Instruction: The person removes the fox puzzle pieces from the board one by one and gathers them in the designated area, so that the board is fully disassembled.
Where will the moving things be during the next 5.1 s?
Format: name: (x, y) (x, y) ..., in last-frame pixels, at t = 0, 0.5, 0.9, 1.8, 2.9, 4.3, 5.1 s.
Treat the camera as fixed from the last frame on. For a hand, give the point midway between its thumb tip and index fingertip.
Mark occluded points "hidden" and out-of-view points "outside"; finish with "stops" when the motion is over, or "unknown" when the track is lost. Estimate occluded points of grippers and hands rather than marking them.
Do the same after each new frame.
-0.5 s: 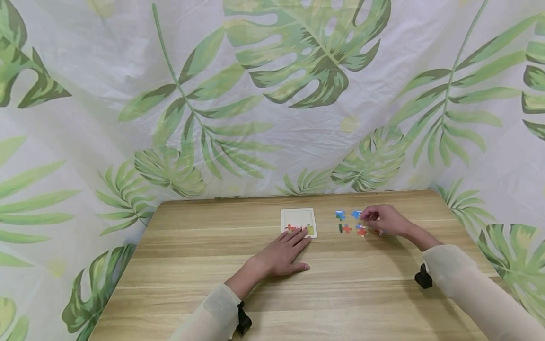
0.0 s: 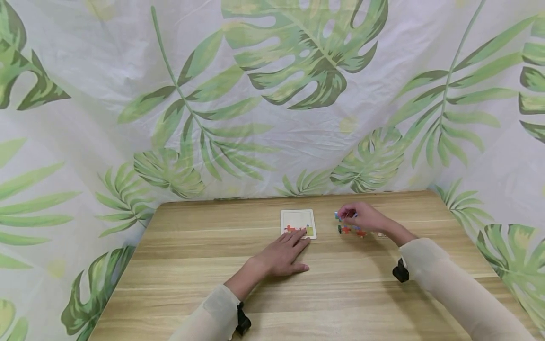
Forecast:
red and yellow-green corner puzzle piece: (290, 230) (290, 230) (290, 230) (290, 230) (289, 231) (290, 228) (300, 223)
right hand: (329, 219) (309, 216) (297, 217) (283, 221) (282, 224) (280, 221) (291, 216)

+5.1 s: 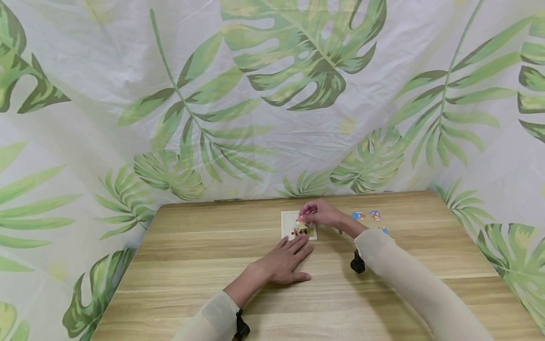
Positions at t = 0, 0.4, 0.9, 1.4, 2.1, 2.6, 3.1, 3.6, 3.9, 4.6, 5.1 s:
red and yellow-green corner puzzle piece: (301, 224) (308, 225) (320, 231) (331, 239) (345, 246) stops
right hand: (291, 217) (299, 218) (310, 224) (321, 232) (334, 239) (338, 240) (338, 239) (337, 236) (332, 232) (313, 220) (300, 218)

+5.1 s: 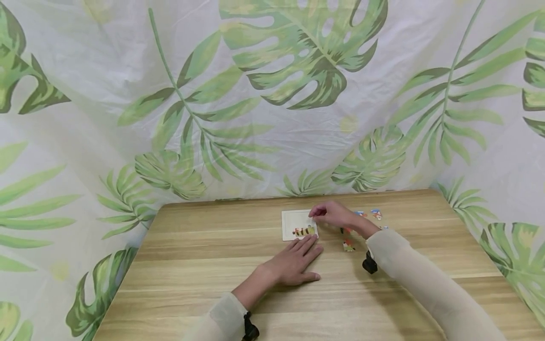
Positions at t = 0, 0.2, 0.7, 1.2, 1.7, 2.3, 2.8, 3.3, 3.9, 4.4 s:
puzzle piece with dark fox legs: (301, 232) (301, 232) (301, 232) (300, 232) (300, 233) (300, 232) (300, 232) (301, 230) (304, 226) (310, 225)
right hand: (301, 217) (297, 217) (290, 221) (288, 224) (287, 226) (287, 225) (288, 226) (288, 224) (291, 219) (298, 218)

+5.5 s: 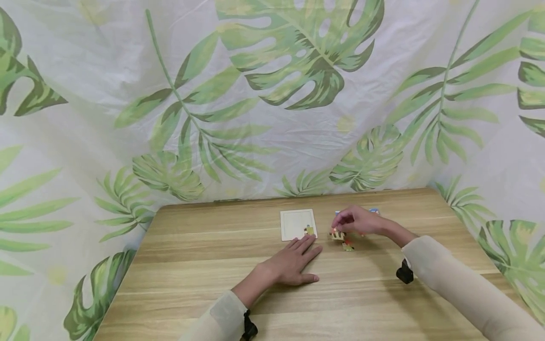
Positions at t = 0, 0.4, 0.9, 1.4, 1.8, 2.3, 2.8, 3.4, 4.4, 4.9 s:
puzzle piece with dark fox legs: (337, 235) (348, 240) (358, 243) (365, 246) stops
right hand: (325, 228) (334, 232) (345, 236) (351, 239) (352, 240) (352, 238) (343, 232) (323, 227) (305, 222) (301, 223)

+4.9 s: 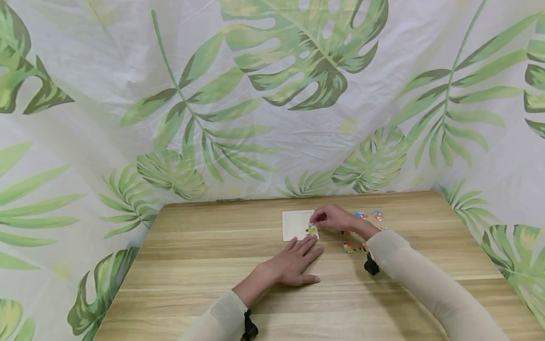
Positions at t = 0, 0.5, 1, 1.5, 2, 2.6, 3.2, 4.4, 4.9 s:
yellow-green corner puzzle piece: (312, 230) (311, 230) (312, 231) (312, 231) (312, 231) (312, 230) (318, 228) (349, 237) (365, 240)
right hand: (302, 223) (301, 224) (301, 225) (301, 227) (302, 226) (302, 224) (308, 221) (338, 229) (353, 233)

